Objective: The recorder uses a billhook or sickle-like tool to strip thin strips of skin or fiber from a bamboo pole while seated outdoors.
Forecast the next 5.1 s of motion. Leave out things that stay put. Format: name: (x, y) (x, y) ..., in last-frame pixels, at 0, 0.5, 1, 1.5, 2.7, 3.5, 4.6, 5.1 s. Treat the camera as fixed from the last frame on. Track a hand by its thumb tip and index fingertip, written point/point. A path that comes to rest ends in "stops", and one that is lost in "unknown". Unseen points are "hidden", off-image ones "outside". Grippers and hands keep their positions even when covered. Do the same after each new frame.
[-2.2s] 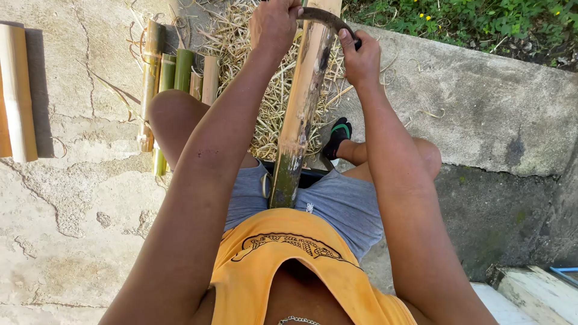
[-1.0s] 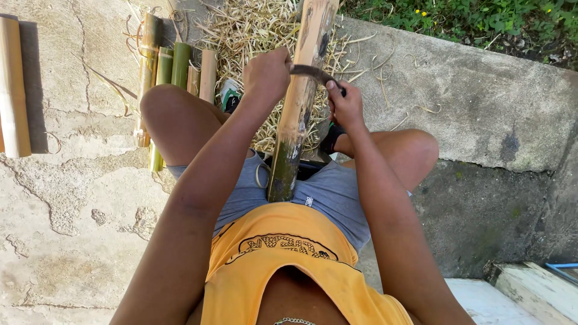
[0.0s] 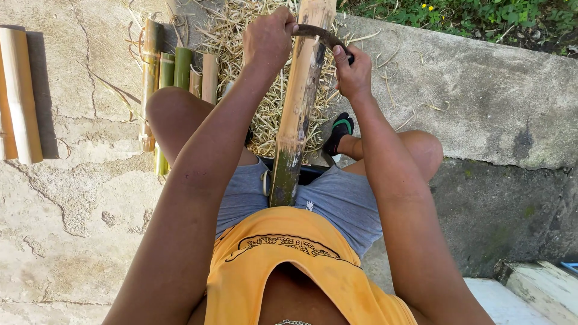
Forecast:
curved sickle with black handle: (325, 36) (314, 134) (381, 112) (382, 110) outside (311, 140) (328, 34) (315, 118)
long partly peeled bamboo pole: (301, 95) (301, 95) (309, 96) (312, 102) (301, 108) stops
left hand: (296, 23)/(290, 27) (286, 130)/(278, 132) (315, 148)/(285, 123) (316, 148)/(309, 126) outside (280, 136)/(282, 134) (295, 23)/(293, 23) (285, 113)/(281, 114)
right hand: (336, 45)/(338, 63) (324, 141)/(324, 148) (385, 134)/(368, 146) (390, 133)/(368, 144) (346, 7)/(355, 30) (324, 149)/(331, 161) (341, 46)/(347, 67) (326, 130)/(333, 141)

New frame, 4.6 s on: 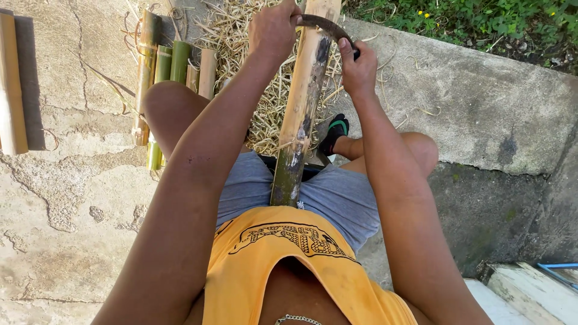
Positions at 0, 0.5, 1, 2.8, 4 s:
curved sickle with black handle: (331, 27) (317, 108) (316, 113) outside (326, 28)
left hand: (300, 14)/(298, 15) (288, 101)/(284, 102) (284, 108)/(282, 110) outside (291, 13)/(291, 15)
right hand: (343, 39)/(347, 60) (327, 119)/(332, 131) (329, 119)/(334, 134) (341, 6)/(341, 28) (334, 37)/(336, 58)

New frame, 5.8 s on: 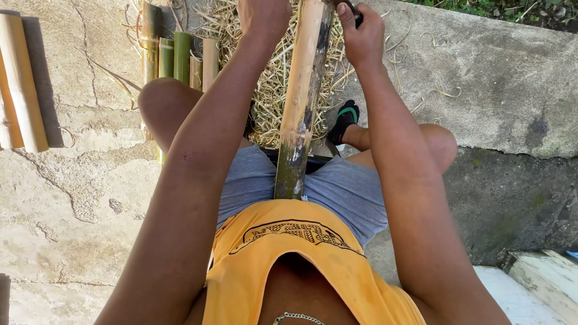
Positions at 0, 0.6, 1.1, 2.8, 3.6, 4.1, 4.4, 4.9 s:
curved sickle with black handle: (345, 5) (313, 134) (379, 91) outside (316, 122) (321, 92) (319, 71) (316, 131)
long partly peeled bamboo pole: (302, 90) (302, 90) (310, 97) (307, 110) stops
left hand: (282, 3)/(277, 12) (277, 133)/(278, 130) (323, 150)/(287, 110) outside/(296, 3) (290, 116)/(288, 118) (289, 88)/(289, 93) (289, 66)/(288, 69) (288, 128)/(285, 128)
right hand: (340, 5)/(348, 22) (324, 138)/(329, 148) (385, 115)/(362, 129) (343, 4)/(359, 27) (329, 127)/(340, 137) (332, 102)/(340, 111) (328, 82)/(344, 95) (326, 136)/(335, 145)

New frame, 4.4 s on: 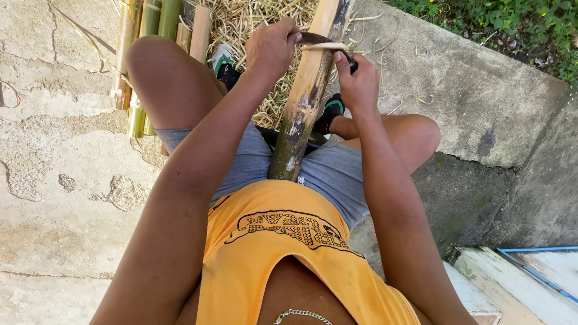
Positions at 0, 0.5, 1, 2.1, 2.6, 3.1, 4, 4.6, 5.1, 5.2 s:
curved sickle with black handle: (327, 42) (315, 104) (318, 94) (323, 87) (321, 85) (318, 92) (311, 99) (316, 94) (308, 118) (307, 119)
left hand: (298, 31)/(295, 34) (288, 96)/(284, 96) (294, 81)/(288, 83) (296, 79)/(290, 79) (295, 78)/(289, 78) (299, 80)/(292, 79) (290, 86)/(286, 86) (295, 82)/(291, 81) (282, 106)/(277, 104) (280, 109)/(274, 109)
right hand: (336, 54)/(345, 72) (325, 110)/(330, 121) (326, 103)/(332, 114) (330, 97)/(336, 113) (328, 99)/(335, 114) (329, 107)/(329, 127) (324, 106)/(327, 121) (324, 107)/(323, 126) (318, 122)/(323, 137) (317, 126)/(320, 141)

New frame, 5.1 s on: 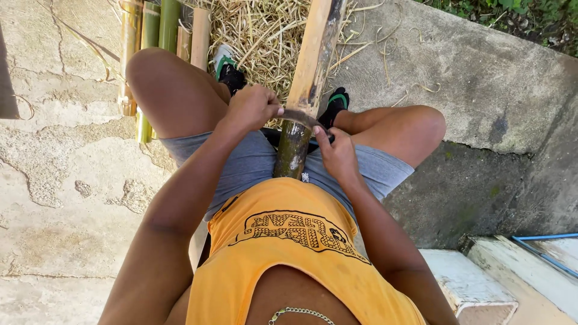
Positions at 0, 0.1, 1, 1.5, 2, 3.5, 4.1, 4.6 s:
curved sickle with black handle: (308, 121) (307, 122) outside outside outside outside outside outside
right hand: (317, 125)/(323, 140) (316, 129)/(321, 143) outside outside outside outside/(347, 24) outside outside

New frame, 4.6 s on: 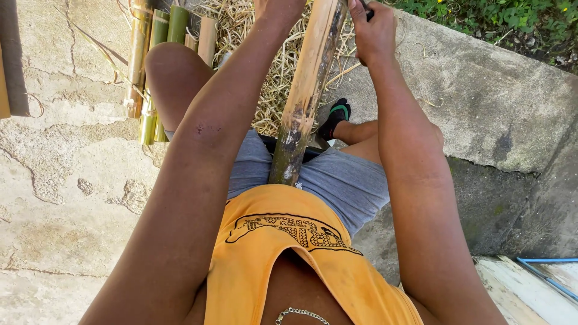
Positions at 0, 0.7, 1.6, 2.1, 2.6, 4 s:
curved sickle with black handle: (364, 7) (314, 105) (330, 22) outside (340, 2) (323, 82)
right hand: (348, 3)/(355, 28) (320, 113)/(333, 125) (340, 30)/(341, 51) outside/(347, 1) (346, 13)/(346, 35) (331, 89)/(329, 103)

